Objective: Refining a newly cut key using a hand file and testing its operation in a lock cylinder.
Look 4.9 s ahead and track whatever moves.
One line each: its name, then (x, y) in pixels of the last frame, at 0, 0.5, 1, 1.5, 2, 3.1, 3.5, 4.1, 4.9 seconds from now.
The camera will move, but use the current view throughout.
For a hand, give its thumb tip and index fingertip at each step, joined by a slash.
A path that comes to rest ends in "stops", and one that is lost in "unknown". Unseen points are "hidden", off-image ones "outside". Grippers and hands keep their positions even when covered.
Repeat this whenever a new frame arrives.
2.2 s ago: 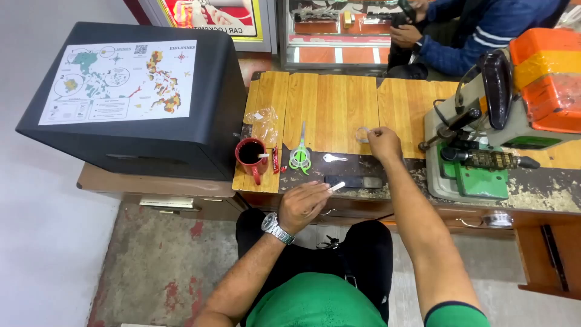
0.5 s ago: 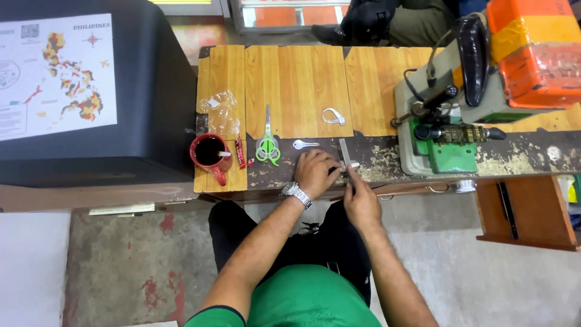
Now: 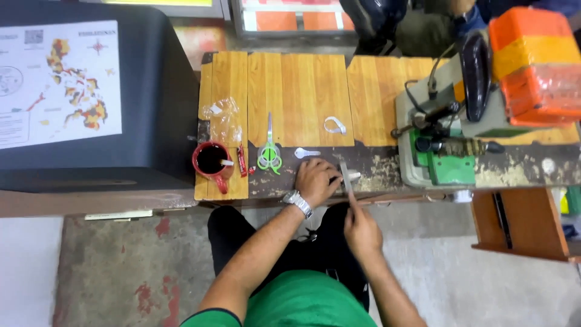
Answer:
flat metal hand file with dark handle: (350, 189) (348, 175) (352, 183) (351, 179) (356, 177) (360, 177) (378, 204) (378, 209) (401, 186)
right hand: (349, 214)/(349, 194) (349, 199)/(349, 183) (351, 210)/(352, 190) (350, 203)/(350, 186) (352, 200)/(352, 184) (356, 193)/(356, 176) (381, 207)/(377, 222) (377, 204)/(360, 203) (384, 167)/(374, 185)

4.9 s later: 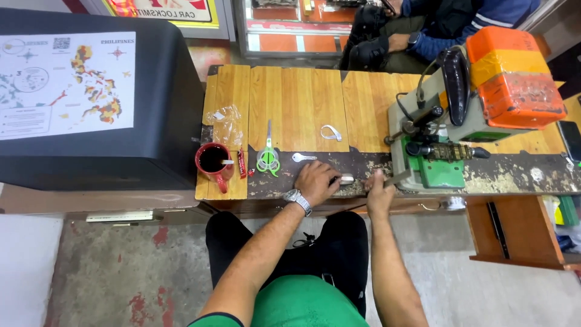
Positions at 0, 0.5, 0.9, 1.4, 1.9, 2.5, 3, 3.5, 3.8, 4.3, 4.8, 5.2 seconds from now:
flat metal hand file with dark handle: (392, 180) (395, 175) (395, 175) (392, 175) (356, 170) (345, 182) (353, 189) (366, 197) (366, 203) (345, 176) (351, 188) (362, 177)
right hand: (378, 170)/(369, 187) (377, 169)/(370, 182) (376, 169)/(370, 181) (373, 169)/(366, 176) (364, 178)/(362, 179) (347, 201)/(347, 184) (352, 211)/(353, 195) (375, 203)/(368, 217) (373, 212)/(365, 201) (343, 197)/(345, 179) (350, 207)/(350, 193) (360, 194)/(365, 179)

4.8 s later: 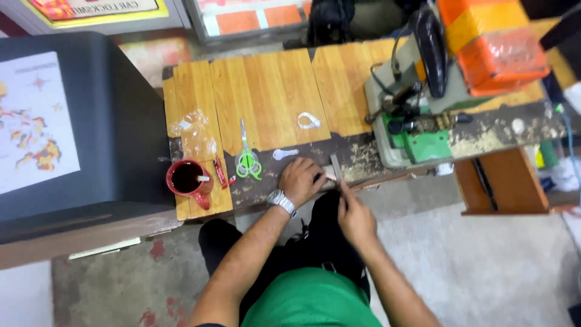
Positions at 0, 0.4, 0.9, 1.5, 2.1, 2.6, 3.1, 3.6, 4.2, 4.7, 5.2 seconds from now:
flat metal hand file with dark handle: (340, 180) (349, 168) (334, 173) (335, 165) (335, 175) (342, 160) (334, 182) (333, 172) (343, 172) (345, 174) (334, 182)
left hand: (324, 177)/(320, 174) (323, 179)/(319, 176) (326, 177)/(323, 174) (326, 177)/(323, 175) (325, 177)/(323, 174) (324, 174)/(320, 172) (325, 175)/(319, 174) (323, 175)/(320, 173) (311, 169)/(317, 154) (323, 175)/(321, 166) (324, 173)/(321, 170)
right hand: (341, 201)/(340, 184) (349, 186)/(353, 169) (337, 194)/(335, 176) (335, 187)/(335, 168) (336, 197)/(336, 179) (344, 178)/(343, 161) (336, 204)/(334, 186) (332, 192)/(331, 176) (342, 192)/(348, 173) (345, 193)/(349, 175) (336, 201)/(333, 182)

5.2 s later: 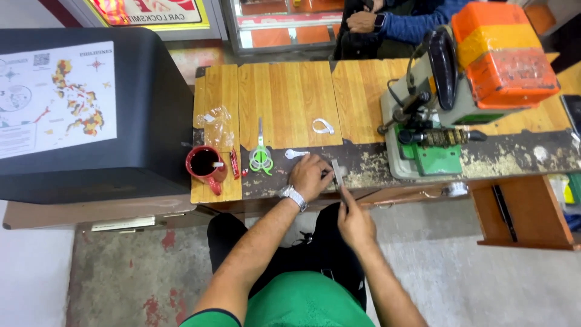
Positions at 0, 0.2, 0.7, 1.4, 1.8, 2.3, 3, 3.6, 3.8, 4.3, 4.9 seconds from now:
flat metal hand file with dark handle: (340, 183) (338, 169) (340, 180) (356, 170) (339, 185) (340, 167) (339, 165) (338, 165) (336, 178) (339, 169) (339, 179)
right hand: (341, 203)/(340, 184) (338, 188)/(337, 171) (340, 203)/(341, 185) (354, 191)/(358, 173) (340, 210)/(340, 192) (338, 186)/(338, 169) (338, 183)/(339, 166) (337, 184)/(337, 167) (336, 202)/(338, 182) (339, 189)/(338, 172) (340, 202)/(340, 185)

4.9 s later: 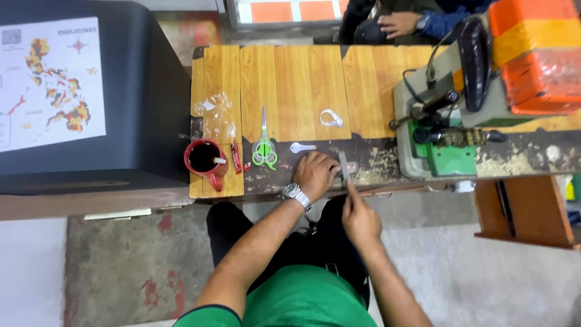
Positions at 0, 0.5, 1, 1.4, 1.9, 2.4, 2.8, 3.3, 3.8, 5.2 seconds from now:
flat metal hand file with dark handle: (347, 176) (348, 166) (350, 168) (351, 161) (354, 170) (353, 171) (349, 163) (345, 175) (348, 159) (347, 166)
right hand: (347, 201)/(347, 183) (347, 188)/(347, 172) (350, 192)/(351, 174) (350, 181)/(350, 164) (354, 193)/(355, 175) (354, 195)/(355, 176) (349, 186)/(349, 166) (346, 202)/(346, 182) (347, 180)/(347, 162) (346, 192)/(345, 173)

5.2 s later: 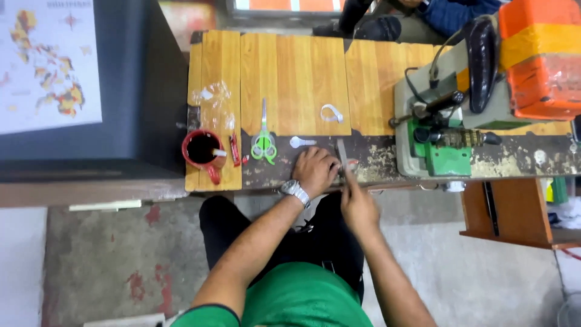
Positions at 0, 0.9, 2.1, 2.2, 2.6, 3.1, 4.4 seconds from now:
flat metal hand file with dark handle: (345, 163) (354, 160) (374, 165) stops
key with black head: (338, 164) (339, 164) (345, 164) (346, 164) (345, 156) (354, 167) (353, 181)
left hand: (338, 167)/(335, 164) (337, 167)/(335, 165) (344, 170)/(340, 162) (349, 169)/(344, 162) (342, 159)/(339, 157) (350, 169)/(348, 168) (350, 186)/(348, 184)
right hand: (343, 189)/(343, 171) (354, 182)/(356, 163) (367, 182)/(376, 167) stops

